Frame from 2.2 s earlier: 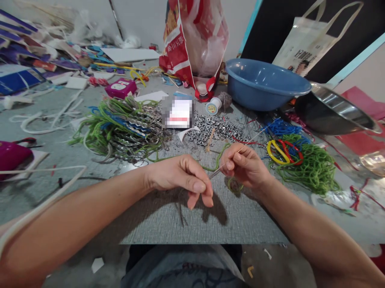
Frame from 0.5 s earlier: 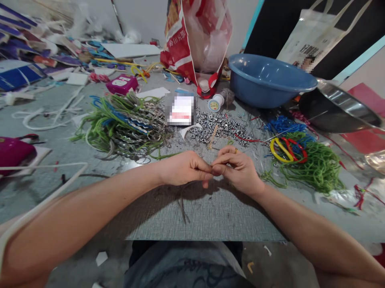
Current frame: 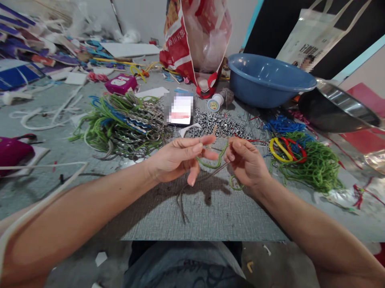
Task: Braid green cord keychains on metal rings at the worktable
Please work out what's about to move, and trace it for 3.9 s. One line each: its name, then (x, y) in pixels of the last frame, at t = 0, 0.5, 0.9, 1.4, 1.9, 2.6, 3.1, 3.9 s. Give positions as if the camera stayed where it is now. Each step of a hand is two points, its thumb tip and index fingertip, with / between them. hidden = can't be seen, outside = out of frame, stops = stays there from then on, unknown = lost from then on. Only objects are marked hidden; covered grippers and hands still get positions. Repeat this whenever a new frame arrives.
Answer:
left hand: (204, 149)/(218, 142) (209, 149)/(217, 140) (214, 170)/(221, 172) (218, 175)/(220, 183) (202, 139)/(212, 129) (212, 165)/(225, 151) (215, 171)/(217, 180) (210, 176)/(220, 176)
right hand: (234, 143)/(233, 145) (212, 169)/(205, 168) (215, 161)/(218, 164) (231, 142)/(233, 147) (212, 161)/(215, 162) (209, 170)/(219, 150) (211, 167)/(209, 158) (214, 175)/(202, 159)

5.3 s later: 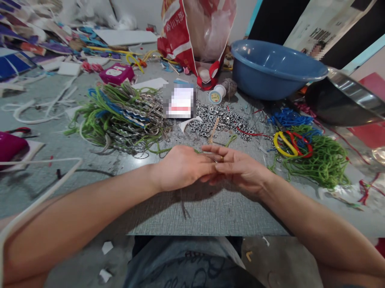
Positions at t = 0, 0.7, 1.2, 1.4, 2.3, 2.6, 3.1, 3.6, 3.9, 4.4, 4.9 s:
left hand: (213, 171)/(210, 179) (216, 156)/(214, 161) (221, 158)/(218, 168) (224, 155)/(220, 167) (224, 155)/(214, 174) (222, 151)/(214, 169) (223, 154)/(217, 174) (226, 156)/(222, 176) (223, 154)/(218, 170) (217, 156)/(212, 164) (208, 155)/(203, 163)
right hand: (215, 170)/(201, 150) (214, 152)/(214, 158) (217, 150)/(217, 157) (218, 151)/(218, 157) (216, 155)/(216, 166) (219, 152)/(217, 164) (214, 155)/(216, 168) (217, 155)/(222, 173) (216, 153)/(221, 167) (216, 149)/(218, 161) (211, 157)/(212, 163)

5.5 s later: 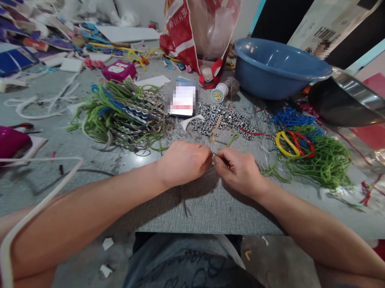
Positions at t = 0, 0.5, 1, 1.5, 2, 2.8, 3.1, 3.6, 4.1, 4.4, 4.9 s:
left hand: (208, 156)/(199, 160) (209, 144)/(205, 143) (207, 147)/(202, 149) (209, 149)/(203, 150) (214, 143)/(208, 152) (207, 148)/(203, 151) (208, 149)/(203, 151) (209, 148)/(205, 151) (216, 148)/(213, 151) (218, 144)/(211, 150) (221, 145)/(214, 153)
right hand: (216, 159)/(218, 167) (214, 145)/(214, 150) (213, 148)/(214, 151) (213, 147)/(214, 151) (219, 143)/(213, 143) (213, 148)/(213, 151) (214, 148)/(214, 152) (215, 148)/(216, 152) (213, 149)/(216, 152) (219, 146)/(220, 151) (224, 141)/(222, 153)

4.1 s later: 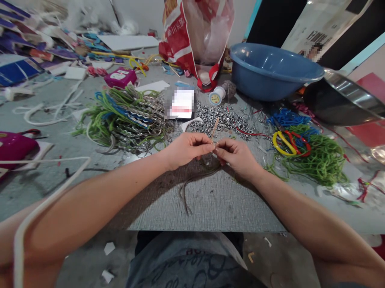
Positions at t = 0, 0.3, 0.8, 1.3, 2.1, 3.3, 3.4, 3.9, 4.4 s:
left hand: (215, 148)/(212, 152) (216, 144)/(210, 150) (219, 145)/(212, 154) (219, 153)/(219, 155) (216, 140)/(216, 162) (227, 155)/(211, 172) (227, 156)/(211, 172) (219, 149)/(213, 159) (203, 142)/(204, 142)
right hand: (211, 150)/(215, 153) (217, 146)/(218, 151) (221, 142)/(220, 153) (225, 142)/(223, 155) (226, 144)/(226, 159) (219, 150)/(220, 168) (219, 150)/(219, 167) (219, 144)/(221, 155) (227, 141)/(220, 139)

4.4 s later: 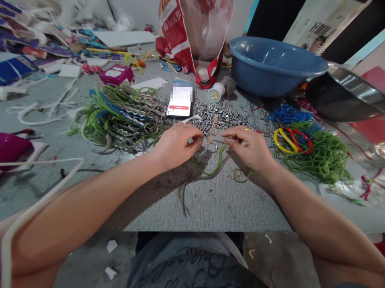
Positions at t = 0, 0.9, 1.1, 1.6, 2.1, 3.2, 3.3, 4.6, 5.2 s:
green cord: (208, 173) (208, 173) (208, 173) (208, 172) (213, 143) (198, 134) (192, 128) (170, 139) (212, 139)
metal key ring: (212, 147) (212, 147) (212, 147) (212, 147) (212, 147) (212, 147) (212, 147) (212, 147) (219, 140)
left hand: (201, 141)/(203, 141) (163, 90)/(180, 107) (192, 120)/(193, 124) (201, 167)/(199, 167) (209, 141)/(206, 147) (177, 97)/(178, 113) (167, 92)/(169, 105) (179, 96)/(175, 110) (212, 140)/(202, 151)
right hand: (226, 139)/(219, 137) (224, 149)/(220, 151) (215, 161)/(212, 162) (213, 164)/(212, 167) (215, 149)/(213, 154) (215, 155)/(221, 174) (215, 150)/(223, 168) (217, 143)/(216, 145) (221, 136)/(224, 140)

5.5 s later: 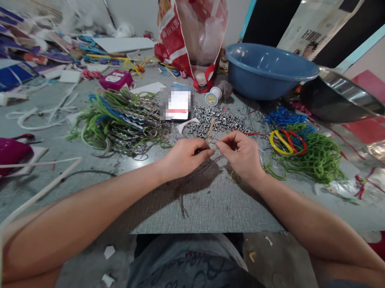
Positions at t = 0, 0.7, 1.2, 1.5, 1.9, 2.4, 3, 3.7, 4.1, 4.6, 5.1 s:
green cord: (208, 146) (207, 157) (205, 151) (201, 149) (194, 135) (203, 141) (207, 142) (209, 142) (210, 141) (210, 145) (207, 143)
gray cord: (191, 178) (191, 178) (191, 178) (191, 178) (201, 191) (202, 191) (215, 154) (217, 159) (226, 145) (229, 148) (234, 135)
metal key ring: (212, 145) (203, 129) (195, 123) (182, 106) (171, 98) hidden hidden hidden hidden hidden hidden
left hand: (213, 151)/(205, 160) (210, 135)/(206, 146) (203, 127)/(199, 135) (188, 110)/(185, 123) (174, 102)/(178, 114) (197, 131)/(196, 137) (205, 137)/(201, 142) (209, 136)/(206, 145) (211, 137)/(205, 145) (212, 139)/(208, 146) (204, 133)/(204, 142)
right hand: (216, 143)/(221, 146) (208, 152)/(203, 142) (212, 147)/(207, 139) (215, 148)/(213, 146) (209, 164)/(202, 161) (211, 161)/(212, 165) (217, 148)/(219, 144) (217, 158)/(217, 154) (235, 139)/(231, 150) (238, 136)/(235, 150) (256, 113)/(241, 130)

